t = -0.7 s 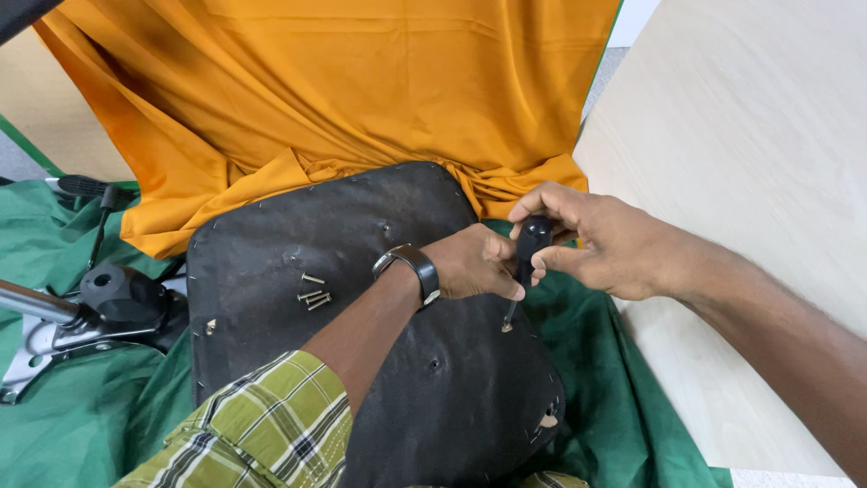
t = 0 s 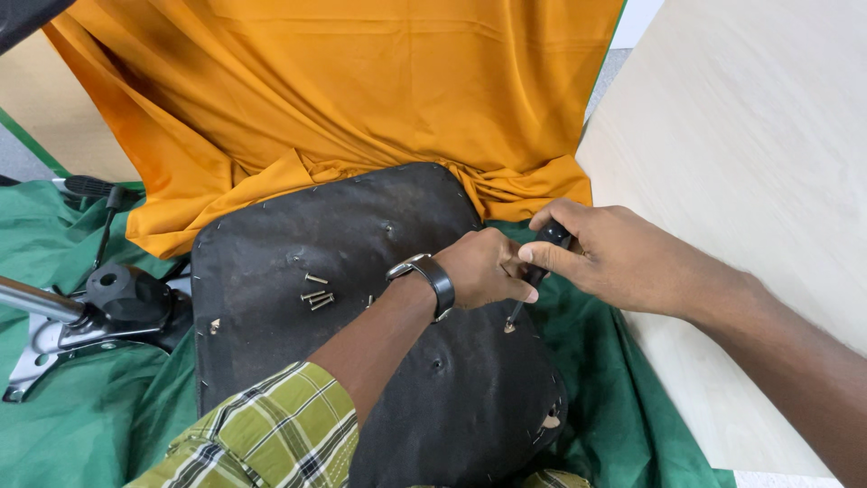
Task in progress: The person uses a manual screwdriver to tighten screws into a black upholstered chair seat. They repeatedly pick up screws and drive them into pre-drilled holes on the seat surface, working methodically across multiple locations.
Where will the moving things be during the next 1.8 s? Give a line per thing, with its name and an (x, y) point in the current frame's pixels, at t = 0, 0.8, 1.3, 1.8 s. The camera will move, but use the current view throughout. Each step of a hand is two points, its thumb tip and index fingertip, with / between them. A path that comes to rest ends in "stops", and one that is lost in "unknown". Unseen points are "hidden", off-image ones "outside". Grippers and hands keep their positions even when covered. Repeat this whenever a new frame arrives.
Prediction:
right hand: (517, 255)/(543, 240) (515, 242)/(563, 246) (535, 243)/(523, 207) (515, 240)/(566, 254)

